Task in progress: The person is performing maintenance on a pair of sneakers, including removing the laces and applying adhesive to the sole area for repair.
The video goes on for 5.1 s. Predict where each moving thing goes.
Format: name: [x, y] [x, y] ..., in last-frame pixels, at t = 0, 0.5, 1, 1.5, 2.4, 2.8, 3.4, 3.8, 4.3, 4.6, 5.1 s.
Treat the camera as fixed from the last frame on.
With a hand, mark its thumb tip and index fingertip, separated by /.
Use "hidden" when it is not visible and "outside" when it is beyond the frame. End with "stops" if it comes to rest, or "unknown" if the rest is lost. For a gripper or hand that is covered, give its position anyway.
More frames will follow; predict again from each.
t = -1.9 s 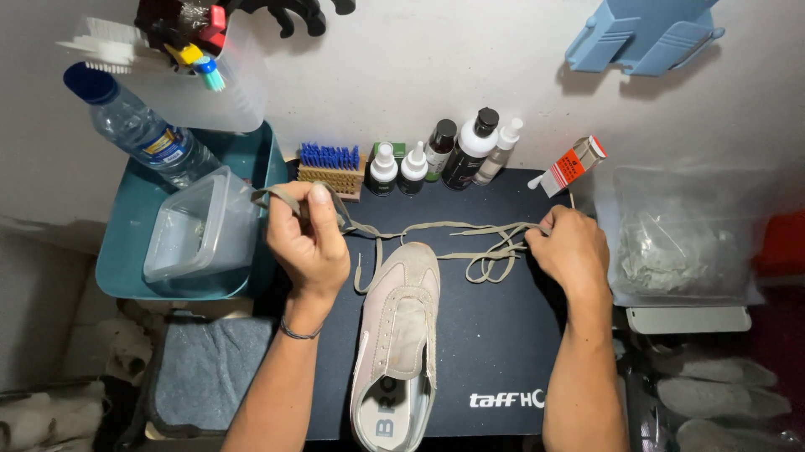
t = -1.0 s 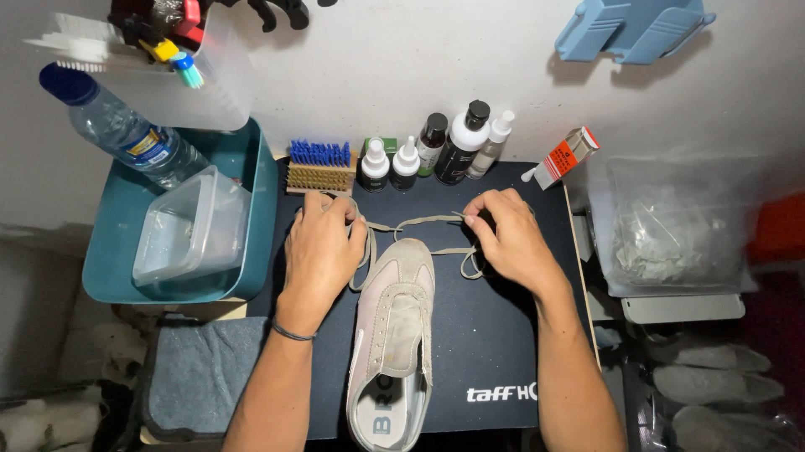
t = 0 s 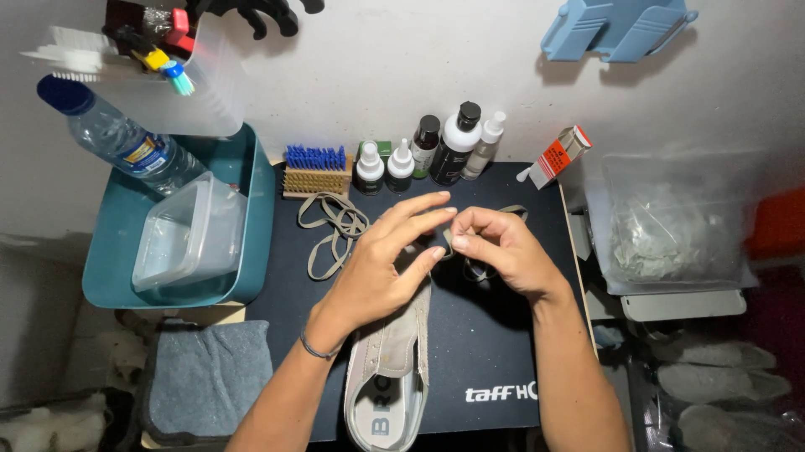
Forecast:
flat beige shoelace: [460, 247] [445, 230] [447, 213] [430, 219] [428, 212] [432, 221] [443, 203] [435, 225] [438, 223] [440, 210] [434, 234]
left hand: [440, 242]/[456, 213] [450, 251]/[443, 242] [422, 229]/[426, 231] [419, 229]/[430, 227] [421, 239]/[418, 222] [404, 221]/[409, 215] [382, 208]/[379, 197] [377, 207]/[384, 196] [411, 221]/[419, 220] [399, 211]/[409, 206] [436, 243]/[441, 220]
right hand: [452, 241]/[454, 246] [456, 214]/[449, 220] [485, 191]/[479, 191] [434, 228]/[429, 226] [427, 235]/[423, 232] [438, 230]/[430, 218] [489, 201]/[491, 190] [461, 217]/[464, 208] [465, 218]/[462, 208] [483, 204]/[481, 194] [450, 227]/[446, 215]

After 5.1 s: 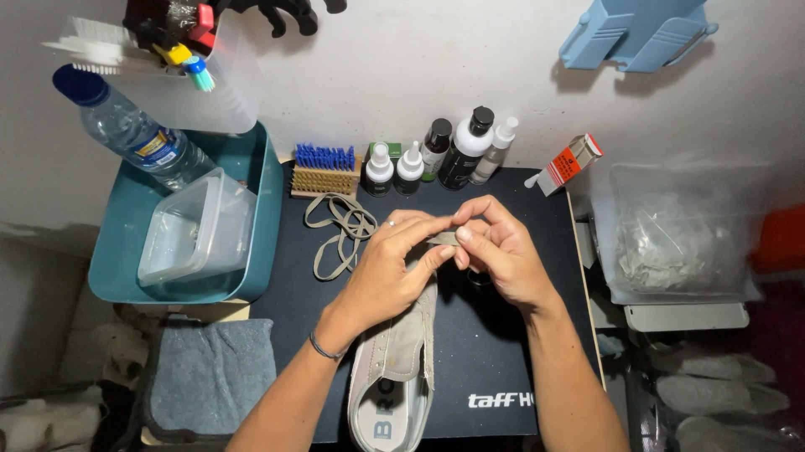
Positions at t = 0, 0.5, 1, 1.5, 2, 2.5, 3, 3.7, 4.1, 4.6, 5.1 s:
flat beige shoelace: [444, 237] [444, 230] [433, 238] [436, 239] [436, 236] [439, 232] [439, 235] [465, 201] [442, 200] [425, 237] [433, 227]
left hand: [447, 247]/[452, 223] [417, 215]/[422, 227] [386, 206]/[398, 214] [408, 212]/[417, 221] [419, 218]/[425, 229] [432, 228]/[434, 236] [462, 264]/[445, 214] [398, 214]/[410, 238] [369, 205]/[383, 230] [426, 234]/[423, 256] [416, 222]/[420, 241]
right hand: [461, 231]/[456, 219] [471, 242]/[469, 218] [506, 210]/[510, 195] [518, 194]/[519, 182] [533, 186]/[525, 172] [468, 222]/[437, 211] [474, 229]/[452, 249] [559, 188]/[538, 209] [515, 189]/[501, 211] [428, 250]/[414, 221] [454, 229]/[438, 246]

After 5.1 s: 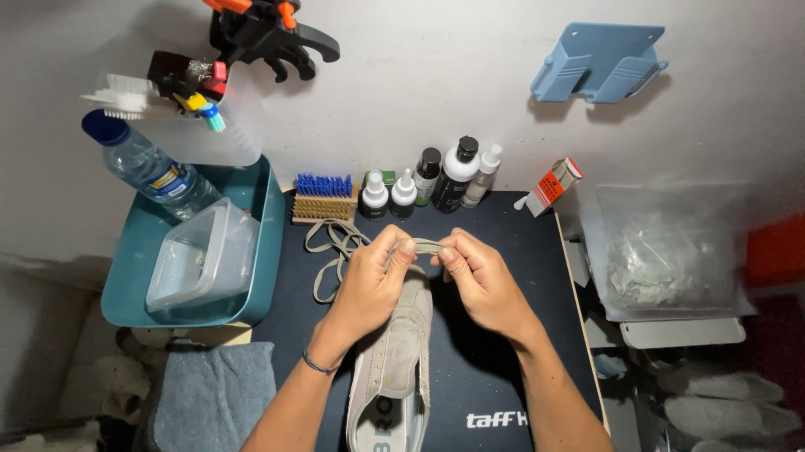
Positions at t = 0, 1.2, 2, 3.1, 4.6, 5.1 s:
flat beige shoelace: [426, 247] [522, 78] [497, 142] [509, 131] stops
flat beige shoelace: [332, 251] [332, 251] [332, 251] [378, 244] [456, 273] [447, 268]
left hand: [409, 242]/[413, 260] [539, 67]/[534, 56] [462, 152]/[472, 142] [374, 259]/[378, 249] [397, 231]/[397, 257] [394, 229]/[397, 253]
right hand: [444, 247]/[430, 264] [563, 49]/[562, 47] [539, 149]/[537, 151] [426, 238]/[416, 227] [446, 243]/[455, 254] [449, 236]/[455, 260]

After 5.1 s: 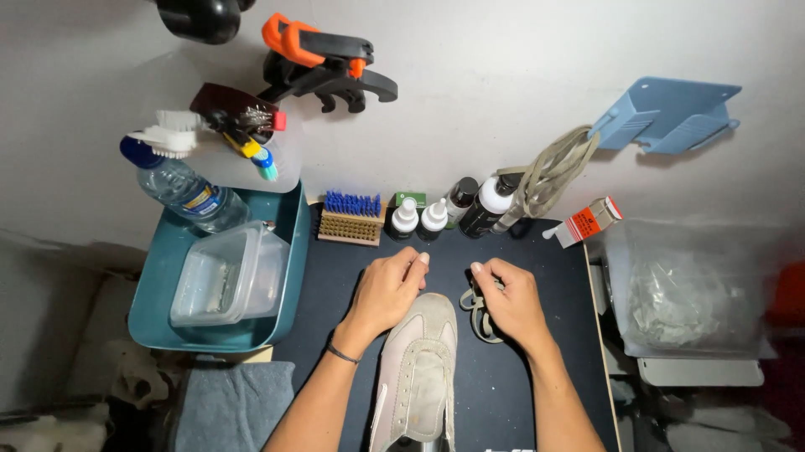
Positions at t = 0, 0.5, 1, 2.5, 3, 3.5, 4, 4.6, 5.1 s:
beige and pink sneaker: [416, 380] [416, 380] [416, 380] [424, 361] [426, 360] [427, 368] [429, 362] [440, 351] [444, 333]
flat beige shoelace: [479, 309] [481, 315] [488, 313] [495, 337] stops
left hand: [423, 257]/[423, 279] [423, 258]/[422, 277] [425, 256]/[425, 277] [434, 268]/[435, 261] [437, 264]/[436, 255] [444, 269]/[441, 259] [436, 264]/[441, 257] [438, 258]/[442, 248] [444, 277]/[440, 264]
right hand: [476, 264]/[480, 288] [475, 266]/[479, 285] [475, 266]/[477, 284] [477, 263]/[475, 271] [449, 330]/[443, 325] [439, 354]/[456, 366] [472, 278]/[464, 279] [481, 260]/[476, 268] [505, 255]/[500, 269]

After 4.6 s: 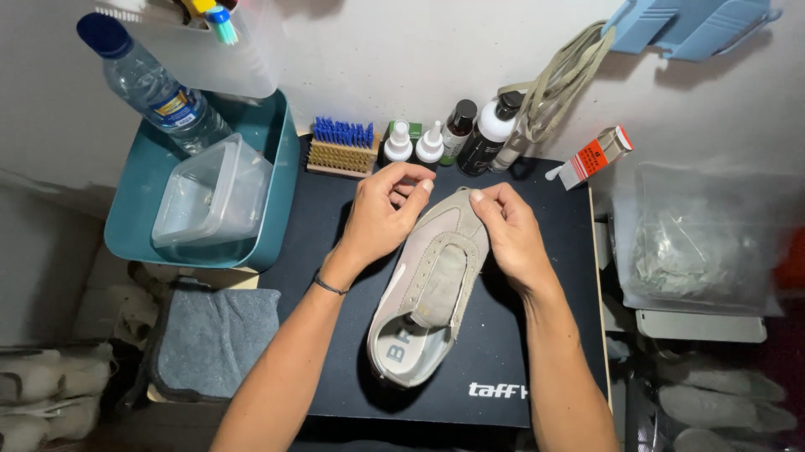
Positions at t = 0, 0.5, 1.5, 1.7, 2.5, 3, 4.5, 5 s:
beige and pink sneaker: [428, 286] [434, 270] [419, 246] [414, 250] [406, 257] stops
left hand: [429, 186]/[433, 177] [432, 201]/[430, 192] [390, 271]/[356, 255] [397, 289]/[369, 284] [406, 277]/[407, 262] [401, 281]/[411, 263] [383, 256]/[414, 237] [388, 256]/[419, 235]
right hand: [476, 193]/[470, 204] [502, 191]/[496, 207] [510, 196]/[505, 208] [503, 198]/[499, 208] [495, 201]/[493, 210] [485, 199]/[468, 189] [441, 230]/[432, 201] [423, 254]/[445, 184]

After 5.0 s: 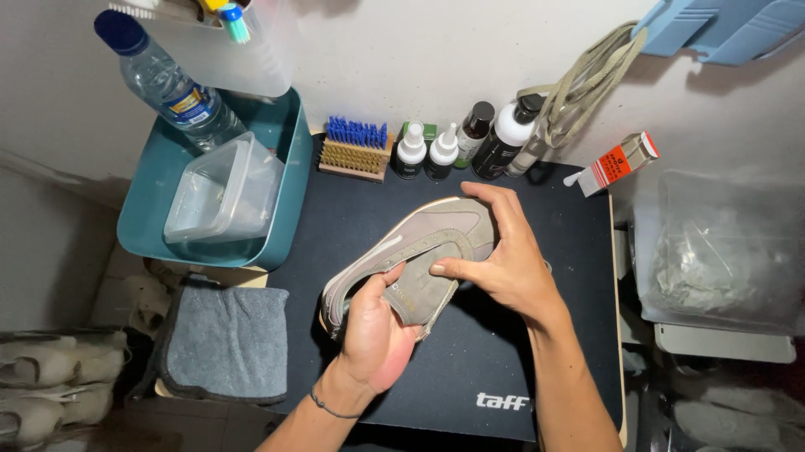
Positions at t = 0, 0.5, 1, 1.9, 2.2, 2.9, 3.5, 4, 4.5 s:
beige and pink sneaker: [411, 265] [410, 263] [412, 264] [415, 262] [407, 267] [401, 279] [398, 272] [433, 297] [417, 305]
flat beige shoelace: [493, 283] [493, 283] [493, 283] [499, 226] [540, 225] [557, 194] [577, 222] stops
left hand: [399, 264]/[431, 243] [413, 279]/[430, 249] [381, 252]/[418, 230] [374, 248]/[417, 233] [393, 286]/[381, 290] [366, 269]/[363, 260] [369, 242]/[384, 233] [396, 283]/[417, 281] [379, 306]/[363, 266]
right hand: [435, 263]/[460, 191] [469, 224]/[477, 193] [499, 202]/[476, 195] [497, 240]/[483, 224] [534, 217]/[527, 200] [515, 210]/[523, 192] [508, 195]/[499, 195] [507, 196]/[473, 196] [463, 239]/[446, 231]

